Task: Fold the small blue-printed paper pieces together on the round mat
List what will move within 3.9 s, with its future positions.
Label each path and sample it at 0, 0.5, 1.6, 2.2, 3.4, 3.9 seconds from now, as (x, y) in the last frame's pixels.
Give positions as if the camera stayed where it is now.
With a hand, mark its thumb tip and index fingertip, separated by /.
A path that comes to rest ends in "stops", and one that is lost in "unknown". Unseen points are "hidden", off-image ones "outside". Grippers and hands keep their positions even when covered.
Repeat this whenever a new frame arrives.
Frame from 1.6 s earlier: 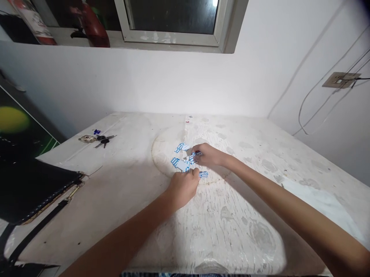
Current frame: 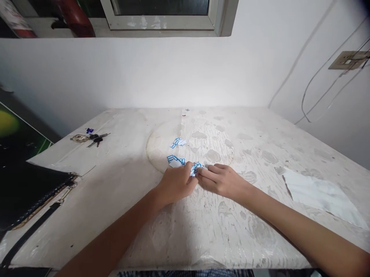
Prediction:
bunch of blue-printed paper pieces: (201, 167) (214, 163) (211, 174) (210, 172) (211, 175) (206, 177)
right hand: (204, 177)/(201, 179) (214, 164)/(206, 161) (205, 174)/(202, 174) (206, 172)/(203, 175) (205, 175)/(208, 177) (200, 178)/(202, 179)

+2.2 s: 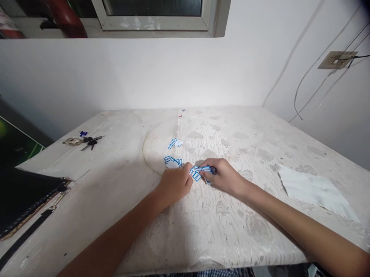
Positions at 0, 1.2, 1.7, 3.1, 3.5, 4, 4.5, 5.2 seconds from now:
right hand: (203, 172)/(200, 176) (202, 175)/(205, 177) (198, 179)/(200, 179) (208, 172)/(206, 170) (197, 177)/(196, 179) (201, 177)/(191, 170) (203, 177)/(195, 171) (212, 168)/(204, 160)

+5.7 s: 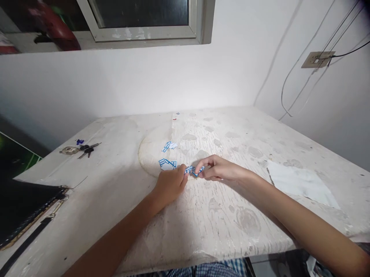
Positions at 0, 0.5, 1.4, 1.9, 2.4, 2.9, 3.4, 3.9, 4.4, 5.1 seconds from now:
stack of blue-printed paper pieces: (190, 171) (187, 170) (191, 170) (188, 171) (189, 171) (187, 173) (188, 171) (191, 170) (201, 184) (189, 173)
white and blue paper piece: (167, 165) (167, 165) (167, 165) (167, 165) (167, 165) (167, 165) (167, 165) (167, 165) (165, 166) (190, 159)
left hand: (187, 173)/(183, 175) (187, 177)/(185, 169) (185, 175)/(185, 170) (185, 175)/(184, 172) (184, 175)/(184, 172) (186, 179)/(184, 172) (184, 175)/(184, 175) (184, 176)/(185, 177) (186, 192)/(191, 191) (182, 176)/(184, 177)
right hand: (201, 176)/(196, 174) (193, 171)/(192, 173) (214, 170)/(208, 162) (207, 170)/(193, 157) (200, 170)/(194, 157) (198, 175)/(183, 174) (193, 173)/(180, 167) (194, 169)/(187, 157) (165, 174)/(161, 167) (191, 157)/(187, 151)

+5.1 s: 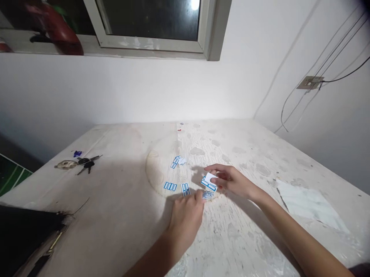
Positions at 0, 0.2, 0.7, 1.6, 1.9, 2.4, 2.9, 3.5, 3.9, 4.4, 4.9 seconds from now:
stack of blue-printed paper pieces: (207, 195) (204, 192) (202, 189) (205, 190) (204, 191) (221, 202) (202, 193) (193, 190) (194, 193) stops
white and blue paper piece: (210, 182) (212, 183) (205, 189) hidden hidden hidden hidden hidden hidden hidden hidden
blue-printed paper piece: (186, 189) (186, 189) (186, 189) (186, 189) (186, 189) (186, 189) (196, 179) (203, 196) (196, 191) hidden hidden
paper piece with four blue rectangles: (170, 186) (170, 186) (170, 186) (170, 186) (170, 186) (170, 186) (170, 186) (170, 186) (170, 186) (168, 189) (201, 188)
left hand: (200, 199)/(201, 199) (200, 192)/(198, 195) (201, 193)/(199, 195) (200, 196)/(200, 193) (199, 198)/(201, 192) (210, 209)/(213, 205) (195, 198)/(195, 197) (188, 196)/(186, 197) (193, 200)/(191, 196) (190, 201)/(190, 197) (189, 199)/(190, 194)
right hand: (213, 180)/(206, 172) (217, 181)/(207, 174) (215, 190)/(208, 193) (216, 187)/(214, 189) (211, 189)/(214, 191) (202, 181)/(198, 182) (199, 182)/(197, 180) (206, 193)/(208, 195) (202, 194)/(205, 197) (175, 191)/(173, 190) (203, 184)/(194, 188)

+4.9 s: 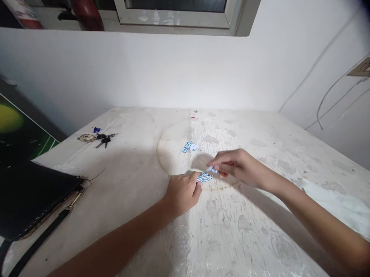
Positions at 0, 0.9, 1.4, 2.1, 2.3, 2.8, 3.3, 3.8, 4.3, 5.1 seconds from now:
cluster of blue and white paper pieces: (190, 147) (190, 147) (187, 147) (218, 167) (222, 177) (212, 190) (220, 176) (213, 178) (215, 176) (218, 172)
right hand: (215, 166)/(205, 169) (204, 170)/(202, 163) (189, 151)/(183, 147) (214, 162)/(215, 162) (216, 170)/(213, 172) (206, 174)/(207, 179) (220, 174)/(215, 169) (215, 177)/(211, 178) (208, 185)/(208, 190) (218, 173)/(209, 162)

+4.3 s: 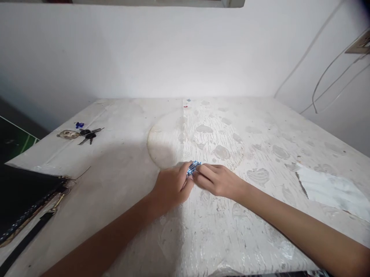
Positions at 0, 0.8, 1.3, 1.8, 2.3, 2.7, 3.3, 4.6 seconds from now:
right hand: (201, 177)/(201, 182) (211, 164)/(201, 153) (201, 168)/(204, 169) (211, 169)/(204, 163) (204, 164)/(202, 160) (201, 170)/(196, 167) (202, 172)/(191, 158) (204, 173)/(191, 161)

